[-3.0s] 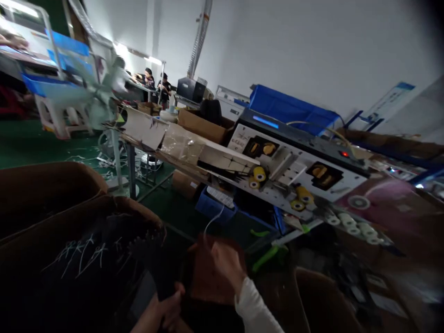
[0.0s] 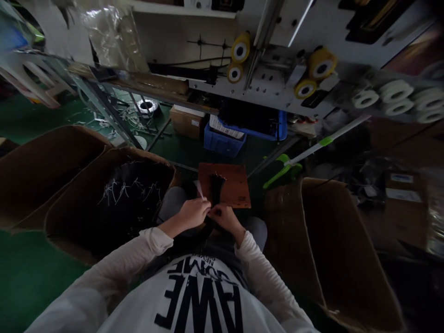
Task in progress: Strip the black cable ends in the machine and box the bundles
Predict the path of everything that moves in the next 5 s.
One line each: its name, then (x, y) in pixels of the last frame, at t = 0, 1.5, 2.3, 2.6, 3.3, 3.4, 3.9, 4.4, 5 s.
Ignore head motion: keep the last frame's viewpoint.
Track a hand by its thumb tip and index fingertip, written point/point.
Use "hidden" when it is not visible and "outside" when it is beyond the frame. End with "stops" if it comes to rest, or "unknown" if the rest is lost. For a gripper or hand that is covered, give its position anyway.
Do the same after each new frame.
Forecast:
black cable bundle: (215, 196) (214, 203) (218, 197) (220, 196) (218, 197) (217, 199) (213, 220) (175, 214) (123, 217)
white tie string: (201, 191) (226, 216) (216, 209) (217, 213) (216, 210) (214, 213) (219, 214) (182, 188) (118, 188)
left hand: (209, 209)/(209, 212) (197, 209)/(201, 208) (212, 211)/(216, 208) (215, 210)/(215, 211) (206, 202)/(210, 205) (208, 205)/(210, 206) (199, 244)/(201, 235) (154, 249)/(154, 240) (123, 235)/(123, 236)
right hand: (210, 213)/(211, 215) (222, 216)/(225, 219) (217, 212)/(217, 211) (219, 212)/(215, 210) (222, 214)/(223, 218) (223, 213)/(220, 216) unknown

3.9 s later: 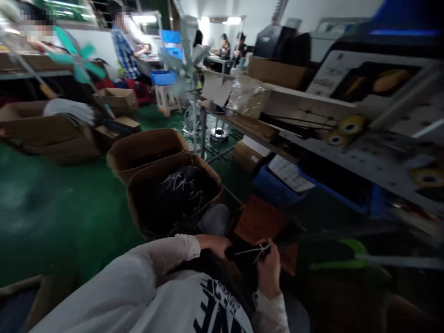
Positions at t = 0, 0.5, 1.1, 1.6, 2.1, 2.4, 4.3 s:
black cable bundle: (246, 253) (212, 224) (172, 201) (178, 192) (176, 190) (174, 190) (166, 179)
white tie string: (259, 250) (231, 205) (181, 179) (181, 181) (180, 180) (179, 178) (171, 171)
left hand: (226, 266)/(230, 259) (187, 241)/(188, 234) (167, 215)/(166, 216) (173, 177)/(171, 182) (173, 183)/(171, 189) (170, 181)/(172, 190) (168, 177)/(176, 184)

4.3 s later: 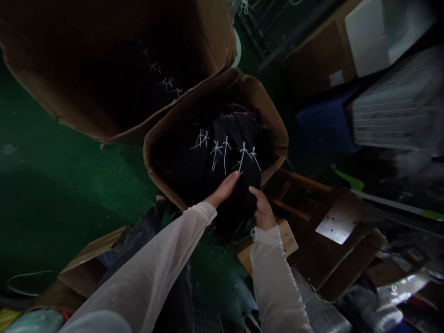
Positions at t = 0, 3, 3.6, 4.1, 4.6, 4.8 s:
black cable bundle: (222, 166) (227, 176) (225, 148) (150, 14) (136, 84) (153, 85)
white tie string: (226, 146) (236, 152) (238, 91) outside (151, 34) (165, 68)
left hand: (235, 173)/(241, 175) (241, 193)/(235, 189) (219, 183)/(201, 156) outside (109, 60)/(94, 44) (118, 104)/(113, 99)
right hand: (249, 188)/(246, 185) (240, 170)/(233, 170) (223, 147)/(226, 127) outside (117, 60)/(131, 69) (125, 118)/(129, 122)

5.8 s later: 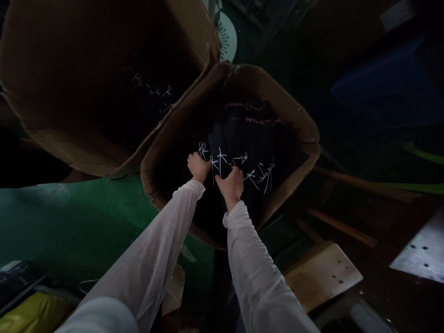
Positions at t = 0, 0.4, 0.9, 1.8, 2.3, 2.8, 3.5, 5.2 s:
bunch of tied black cable bundles: (215, 174) (215, 174) (198, 179) (273, 218) (246, 206) (235, 216) (249, 224) (129, 111)
left hand: (212, 159)/(201, 156) (212, 165)/(206, 161) (195, 166)/(201, 163) (286, 241)/(274, 207) (239, 215)/(239, 215) (238, 253)/(242, 253) (269, 293)/(242, 234) (82, 123)/(82, 113)
right hand: (219, 176)/(231, 168) (218, 172)/(227, 165) (195, 183)/(204, 164) (270, 243)/(262, 224) (267, 209)/(257, 210) (253, 226)/(245, 215) (260, 255)/(256, 242) unknown

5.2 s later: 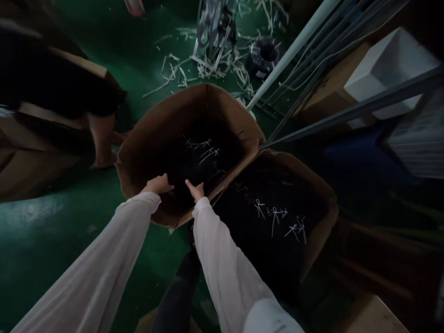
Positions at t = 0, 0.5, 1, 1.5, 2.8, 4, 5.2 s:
bunch of tied black cable bundles: (267, 227) (267, 227) (275, 225) (270, 221) (278, 253) (281, 272) (193, 167)
left hand: (178, 188)/(173, 178) (218, 243)/(214, 233) (271, 211)/(263, 209) (281, 212)/(273, 209) (300, 254)/(284, 239) outside/(304, 320) (183, 173)/(175, 172)

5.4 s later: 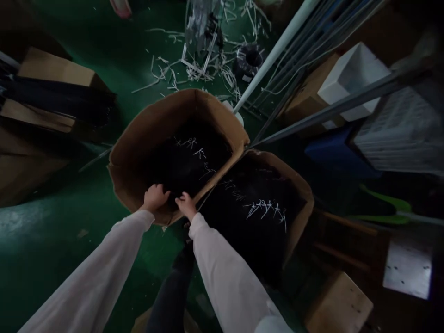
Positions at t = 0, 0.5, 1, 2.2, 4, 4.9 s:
tied black cable bundle: hidden (285, 228) (290, 222) (294, 219) (185, 168) (213, 170)
left hand: (170, 191)/(164, 189) (233, 238)/(227, 232) (270, 222)/(268, 214) (276, 233)/(273, 226) (141, 160)/(133, 158) (262, 209)/(257, 205)
right hand: (174, 199)/(180, 194) (272, 229)/(271, 225) (275, 215)/(282, 213) (288, 217)/(288, 212) (179, 169)/(183, 165) (267, 211)/(271, 204)

